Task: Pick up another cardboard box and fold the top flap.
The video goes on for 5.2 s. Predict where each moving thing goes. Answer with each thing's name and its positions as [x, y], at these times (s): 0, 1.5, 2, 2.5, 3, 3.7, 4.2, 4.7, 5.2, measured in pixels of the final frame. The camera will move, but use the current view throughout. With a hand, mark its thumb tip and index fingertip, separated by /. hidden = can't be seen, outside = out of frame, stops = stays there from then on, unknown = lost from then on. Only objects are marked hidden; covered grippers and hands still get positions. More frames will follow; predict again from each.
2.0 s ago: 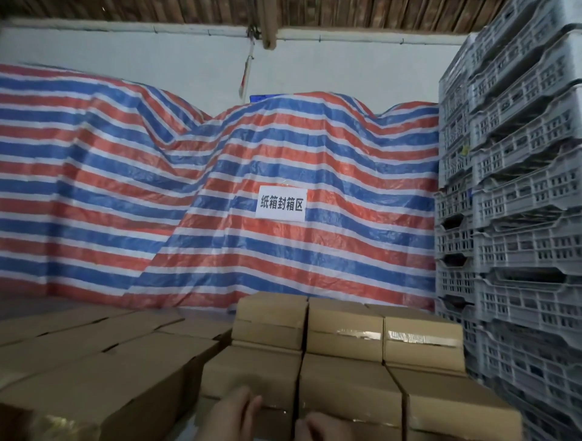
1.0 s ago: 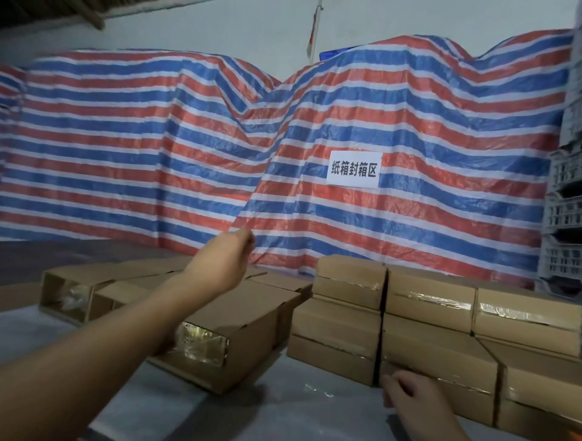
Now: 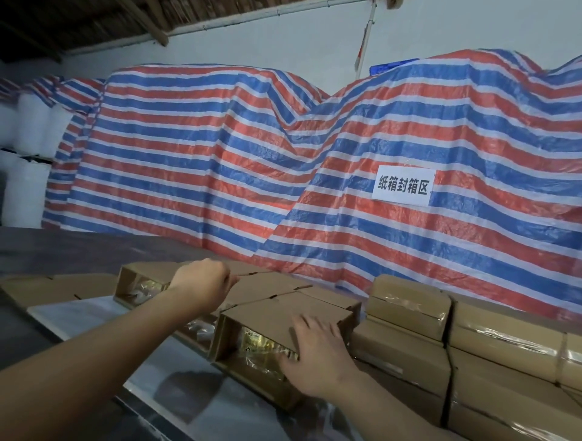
brown cardboard box: [273, 341] [377, 381] [529, 436] outside outside outside outside stops
left hand: [238, 272]/[222, 288] [336, 283]/[335, 295] [451, 338]/[480, 371] [446, 338]/[501, 387] [458, 351]/[504, 384] [495, 387]/[519, 410] [488, 378]/[492, 359] [477, 370]/[481, 361] [479, 370]/[483, 364]
right hand: [274, 352]/[286, 315] [417, 333]/[407, 337] outside/[555, 404] outside outside outside outside outside outside/[574, 404]

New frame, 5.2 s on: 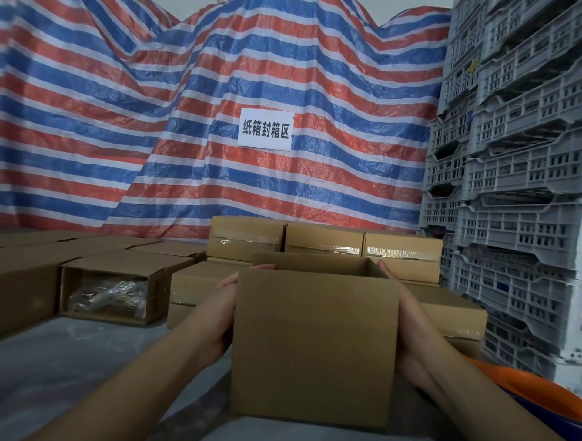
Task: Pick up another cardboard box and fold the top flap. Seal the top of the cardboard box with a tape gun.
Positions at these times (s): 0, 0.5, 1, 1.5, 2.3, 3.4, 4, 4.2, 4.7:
brown cardboard box: [316, 342] [319, 343] [324, 343] [320, 349] [319, 348] [318, 350] [318, 355] [318, 358] [317, 360]
orange and blue tape gun: [535, 398] [535, 398] [535, 398] [535, 398] [535, 398] [535, 398] [535, 398] [535, 398] [504, 398]
left hand: [268, 275]/[278, 270] [272, 280]/[281, 270] [244, 246]/[294, 280] [272, 277]/[285, 285] [267, 281]/[255, 236] [280, 278]/[281, 283] [359, 323]/[339, 283] [359, 325]/[337, 283] [365, 322]/[339, 285]
right hand: [382, 260]/[341, 283] [362, 297]/[349, 315] [370, 294]/[354, 309] [378, 270]/[348, 288] [359, 297]/[341, 292] [359, 295]/[348, 286] [373, 272]/[363, 286] [414, 311]/[440, 327] [454, 380]/[480, 354]

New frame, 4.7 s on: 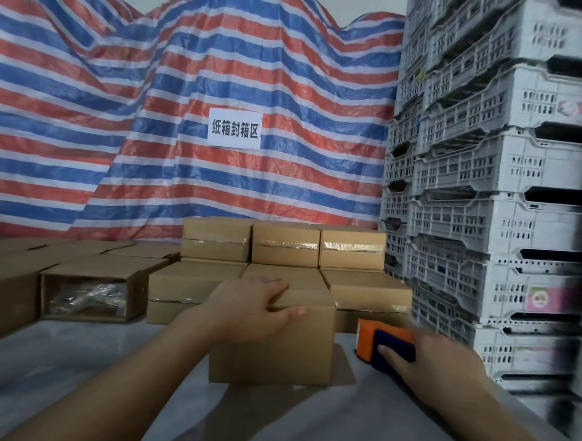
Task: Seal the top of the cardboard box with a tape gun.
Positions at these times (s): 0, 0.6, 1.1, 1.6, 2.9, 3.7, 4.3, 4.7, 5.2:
orange and blue tape gun: [400, 349] [318, 240] [273, 249] [272, 246] [258, 261] [256, 264] [258, 263] [258, 264] [295, 260]
left hand: [305, 304]/[292, 277] [273, 245]/[285, 270] [220, 225]/[261, 246] [246, 243]/[253, 250] [210, 275]/[204, 294] [219, 291]/[221, 307] [221, 268]/[223, 289] [236, 278]/[232, 302] [236, 281]/[235, 303]
right hand: [377, 342]/[400, 322] [337, 195]/[322, 229] [287, 206]/[286, 235] [286, 206]/[286, 234] [257, 231]/[269, 249] [257, 234]/[268, 251] [265, 248]/[261, 252] [257, 241]/[261, 252] [294, 235]/[309, 254]

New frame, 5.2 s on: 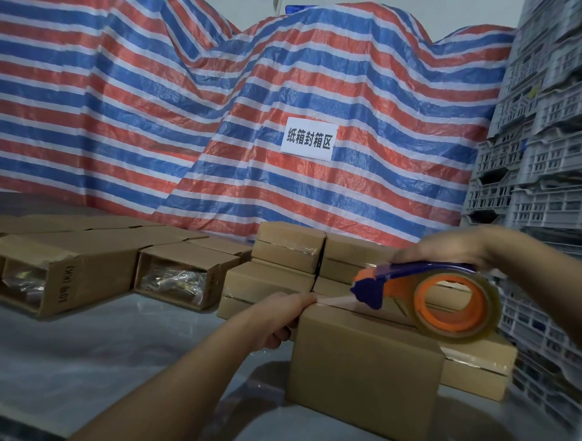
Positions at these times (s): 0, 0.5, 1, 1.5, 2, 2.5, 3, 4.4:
orange and blue tape gun: [432, 298] [461, 321] [500, 329] [522, 369] [576, 374] [535, 367] [511, 381] outside
left hand: [316, 296]/[311, 318] [330, 278]/[321, 283] [380, 336]/[363, 301] [425, 344]/[397, 313] [448, 371]/[428, 318] [447, 369]/[438, 327] [449, 370]/[438, 326] [446, 374]/[430, 311]
right hand: [386, 258]/[400, 282] [404, 272]/[428, 297] [445, 279]/[471, 312] [467, 305]/[495, 342] [503, 301]/[494, 343] [465, 321]/[510, 331] [489, 349]/[531, 377] [449, 343]/[424, 355]

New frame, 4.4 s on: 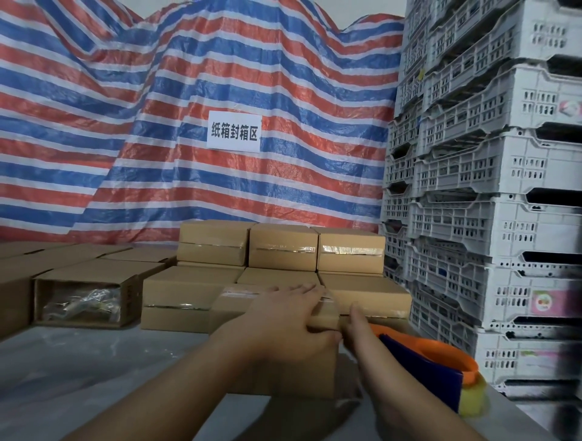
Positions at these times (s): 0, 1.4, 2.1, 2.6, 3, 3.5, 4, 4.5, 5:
left hand: [340, 329]/[330, 279] [190, 275]/[199, 277] [204, 312]/[204, 297] [227, 275]/[234, 292] [223, 282]/[229, 294] [215, 284]/[218, 287] [209, 305]/[216, 301] [210, 321]/[220, 326] [252, 290]/[254, 274]
right hand: [345, 302]/[333, 318] [337, 274]/[313, 290] [331, 285]/[315, 306] [328, 281]/[316, 300] [332, 281]/[316, 318] [263, 270]/[260, 261] [256, 292]/[250, 278] [256, 291]/[250, 279] [329, 236]/[311, 239]

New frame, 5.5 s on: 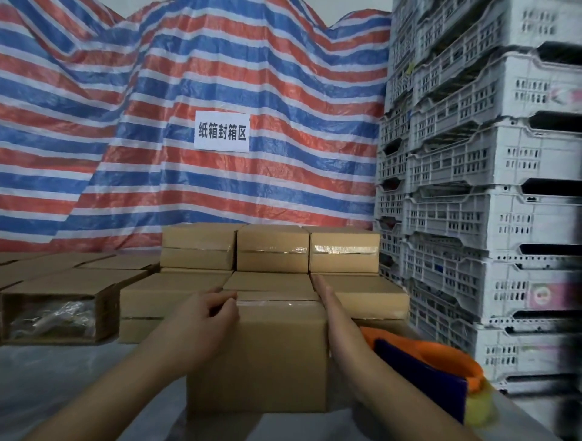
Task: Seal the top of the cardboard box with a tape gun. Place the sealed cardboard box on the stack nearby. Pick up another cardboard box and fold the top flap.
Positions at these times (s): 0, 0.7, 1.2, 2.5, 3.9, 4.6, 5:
brown cardboard box: [259, 353] [260, 353] [234, 292] [180, 259] stops
left hand: [236, 296]/[240, 282] [216, 321]/[215, 304] [184, 259]/[190, 275] [102, 275]/[109, 291] outside outside outside
right hand: [322, 281]/[311, 277] [287, 350]/[309, 299] [267, 287]/[286, 261] [228, 260]/[221, 284] outside outside outside

